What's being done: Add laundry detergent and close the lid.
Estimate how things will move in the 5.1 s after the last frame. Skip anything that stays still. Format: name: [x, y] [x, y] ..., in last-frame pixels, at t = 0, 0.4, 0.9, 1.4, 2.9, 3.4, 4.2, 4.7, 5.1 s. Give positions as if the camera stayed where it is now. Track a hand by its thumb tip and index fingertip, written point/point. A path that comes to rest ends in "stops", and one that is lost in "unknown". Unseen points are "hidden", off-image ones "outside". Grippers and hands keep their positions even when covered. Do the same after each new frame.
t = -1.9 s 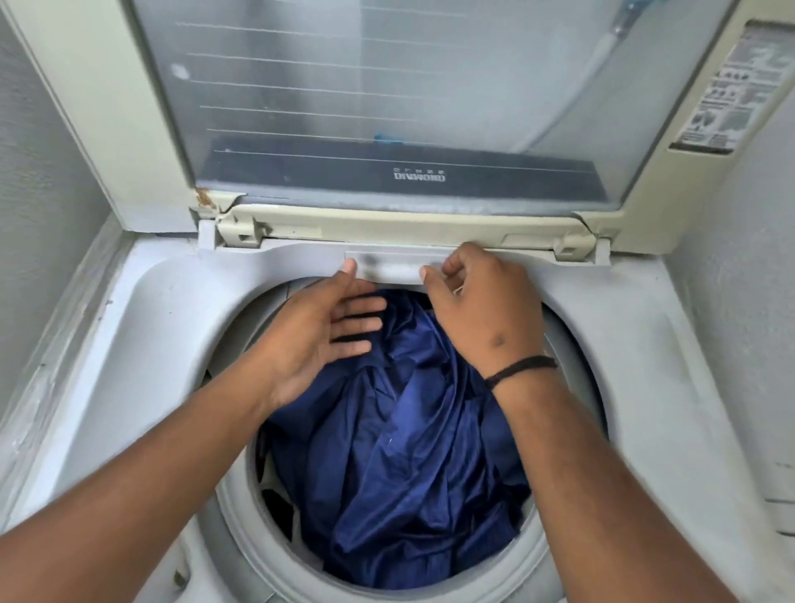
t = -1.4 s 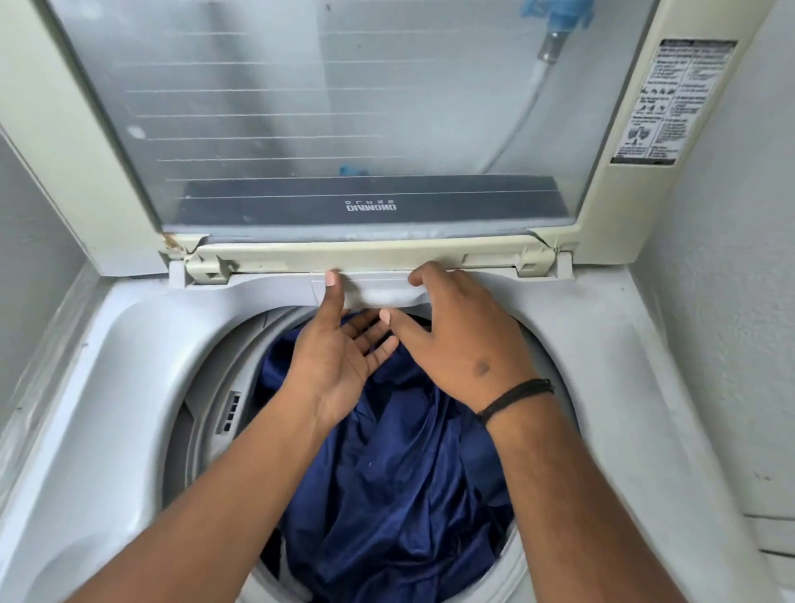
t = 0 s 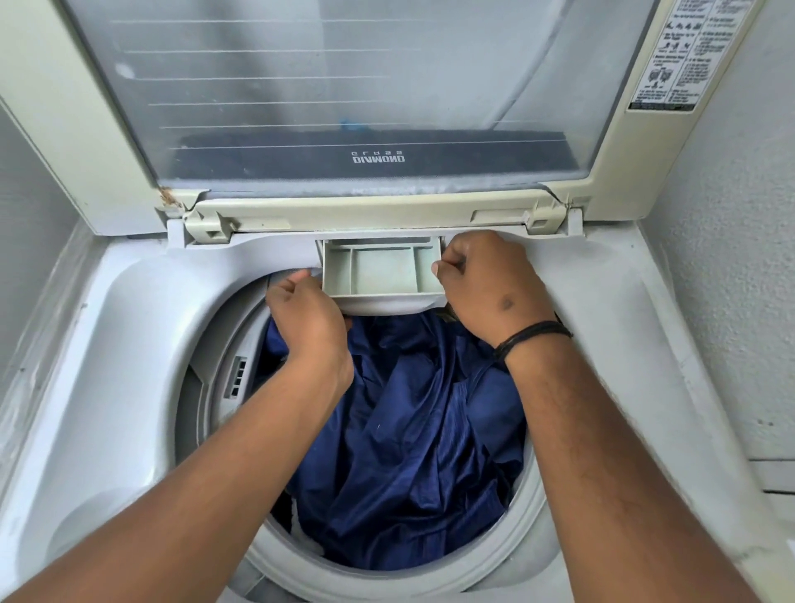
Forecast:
white detergent drawer: [383, 274] [379, 293] [391, 269] stops
left hand: [310, 295]/[314, 272] [295, 290]/[298, 296] [245, 376]/[241, 342] unknown
right hand: [438, 259]/[444, 276] [427, 277]/[442, 310] [631, 184]/[597, 241] unknown

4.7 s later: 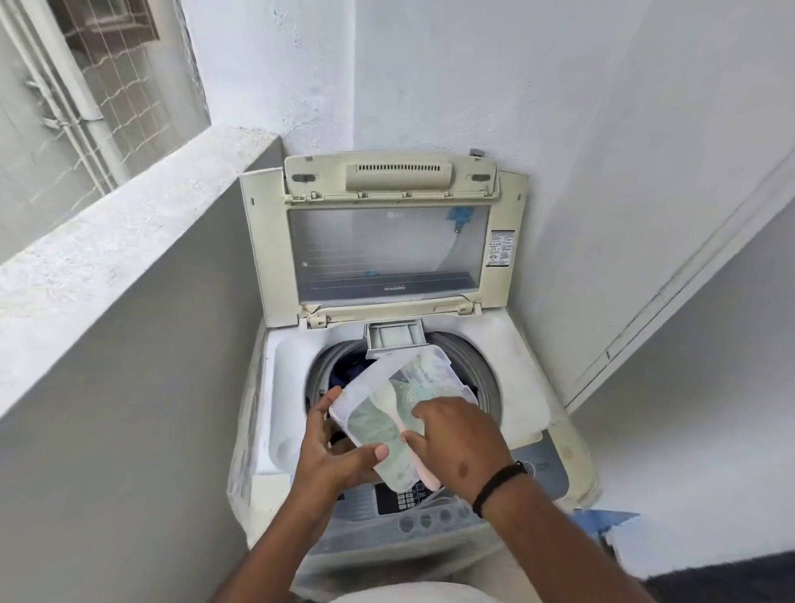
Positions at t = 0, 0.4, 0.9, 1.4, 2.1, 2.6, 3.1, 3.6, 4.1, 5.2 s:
translucent plastic detergent tub: [397, 410] [380, 397] [356, 384] [359, 380] [372, 376] [375, 373] [372, 361] [366, 372] [346, 373] [394, 354]
pink plastic spoon: [404, 431] [409, 380] [359, 371] [400, 357] [397, 392] [419, 381] [432, 325] [430, 326] [421, 334] [433, 342]
left hand: [385, 460]/[350, 393] [367, 442]/[335, 379] [338, 432]/[308, 362] [354, 432]/[309, 353] [376, 430]/[322, 348] [377, 402]/[319, 366] [375, 366]/[331, 370] [358, 384]/[325, 393] [344, 394]/[320, 405] [398, 382]/[335, 362]
right hand: [399, 426]/[414, 418] [419, 389]/[422, 393] [389, 389]/[370, 374] [420, 387]/[411, 368] [412, 398]/[404, 400] [453, 403]/[443, 401] [462, 343]/[455, 345] [450, 338]/[446, 340] [434, 352]/[432, 347] [450, 351]/[442, 347]

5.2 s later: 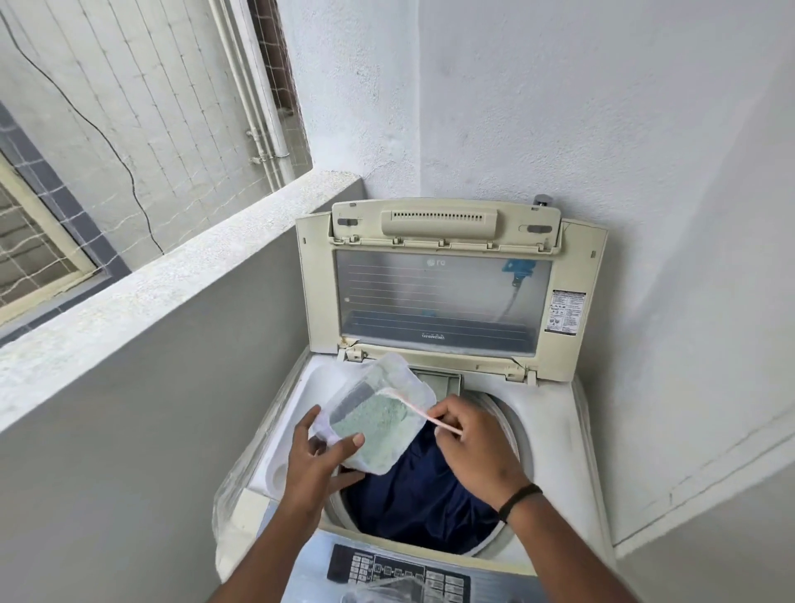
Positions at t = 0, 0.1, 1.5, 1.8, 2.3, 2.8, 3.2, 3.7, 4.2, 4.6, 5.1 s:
translucent plastic detergent tub: [376, 414] [382, 421] [370, 400] [364, 397] [362, 405] [369, 401] [375, 402] [395, 414] [391, 415] [384, 407] [376, 395]
pink plastic spoon: [419, 412] [423, 405] [451, 388] [458, 373] [451, 385] [445, 383] [454, 381] [425, 405] [434, 413] [432, 420] [448, 393]
left hand: [362, 447]/[326, 405] [369, 460]/[332, 410] [372, 415]/[323, 401] [359, 411]/[318, 402] [358, 422]/[316, 411] [362, 423]/[324, 406] [375, 426]/[328, 402] [403, 464]/[345, 390] [402, 465]/[340, 386] [387, 445]/[332, 390] [379, 412]/[330, 390]
right hand: [440, 426]/[428, 421] [442, 423]/[431, 410] [478, 412]/[462, 399] [483, 392]/[468, 384] [468, 398]/[455, 392] [469, 403]/[453, 387] [476, 410]/[464, 396] [445, 432]/[433, 418] [455, 428]/[450, 426] [461, 442]/[446, 436] [476, 415]/[459, 403]

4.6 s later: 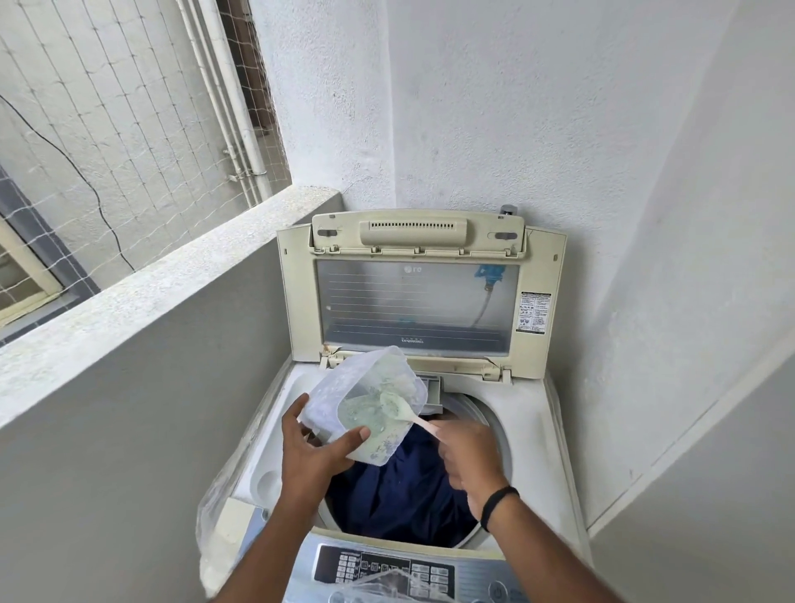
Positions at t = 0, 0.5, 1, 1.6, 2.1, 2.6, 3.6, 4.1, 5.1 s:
translucent plastic detergent tub: [366, 404] [359, 395] [349, 392] [350, 390] [350, 396] [348, 398] [322, 416] [150, 421] hidden
pink plastic spoon: [412, 416] [427, 391] [439, 385] [426, 389] [431, 385] [430, 387] [366, 388] [218, 378] outside
left hand: [370, 439]/[316, 391] [362, 410]/[313, 394] [345, 407]/[305, 402] [343, 408]/[307, 402] [341, 414]/[305, 407] [339, 417]/[306, 408] [311, 430]/[275, 423] [112, 435]/[115, 428] unknown
right hand: [441, 436]/[426, 431] [454, 410]/[438, 400] [457, 396]/[443, 392] [444, 406]/[434, 392] [450, 410]/[439, 390] [450, 410]/[438, 392] [390, 391]/[381, 394] [237, 339]/[223, 358] outside

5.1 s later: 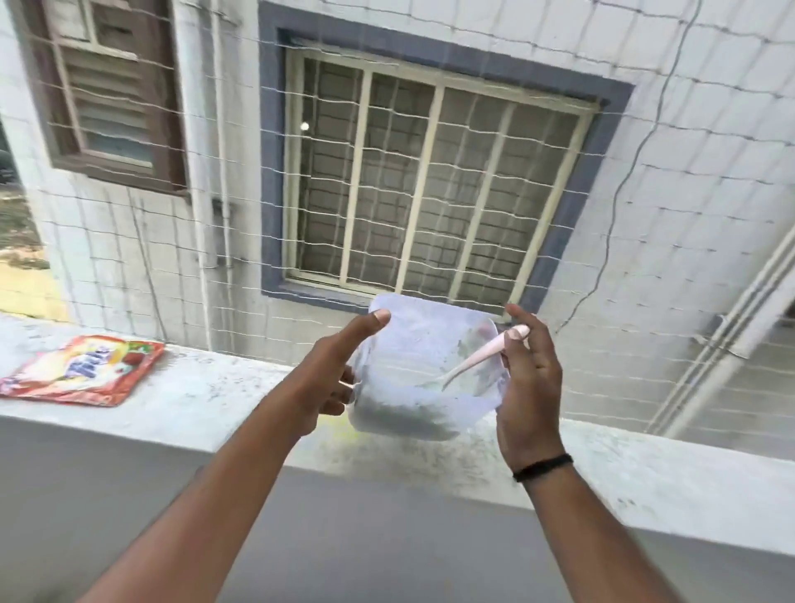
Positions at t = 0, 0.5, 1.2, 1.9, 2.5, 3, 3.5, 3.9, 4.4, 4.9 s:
translucent plastic detergent tub: [426, 368] [295, 360] [286, 375] [280, 377] [280, 377] hidden hidden hidden hidden hidden
pink plastic spoon: [472, 359] [353, 344] [345, 339] [345, 339] [345, 339] hidden hidden hidden hidden hidden
left hand: [384, 315]/[390, 351] [257, 299]/[276, 311] [241, 316]/[266, 318] [239, 272]/[241, 254] [473, 331]/[490, 321] outside outside outside outside outside
right hand: [508, 331]/[501, 308] [372, 323]/[361, 311] [374, 321]/[371, 299] [398, 292]/[402, 280] [559, 358]/[525, 371] outside outside outside outside outside

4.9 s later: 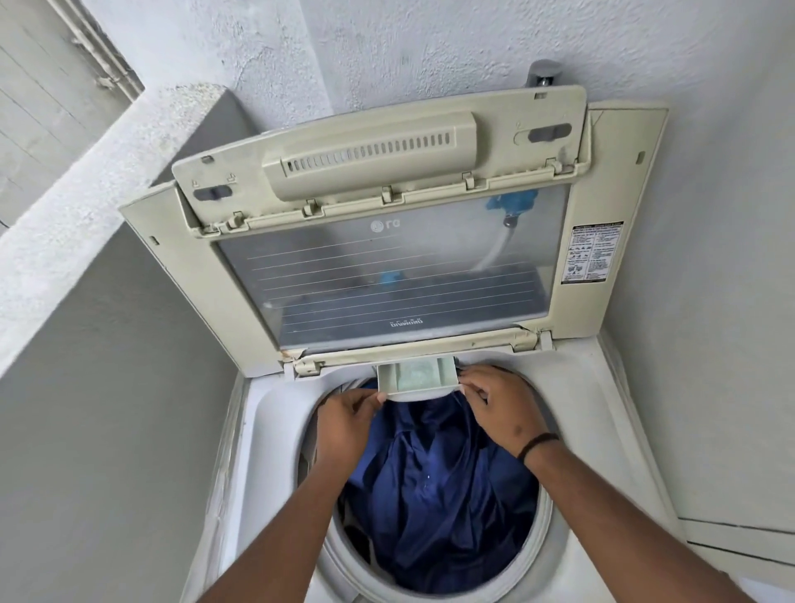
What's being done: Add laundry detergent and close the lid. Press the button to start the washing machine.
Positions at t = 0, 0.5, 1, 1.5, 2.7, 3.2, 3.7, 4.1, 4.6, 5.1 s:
washing machine lid with glass window: [397, 249] [397, 249] [397, 249] [397, 249] [400, 342] [402, 494] [394, 516] [391, 531] stops
left hand: [382, 394]/[386, 399] [387, 380]/[383, 377] [409, 402]/[380, 370] [290, 269]/[259, 243] [234, 427]/[209, 384] outside/[330, 594] outside/[365, 592] outside/[359, 593] outside/[354, 593] outside
right hand: [464, 387]/[456, 385] [459, 362]/[462, 371] [458, 358]/[465, 383] [504, 244]/[511, 257] [550, 381]/[551, 335] outside/[516, 602] outside outside outside outside

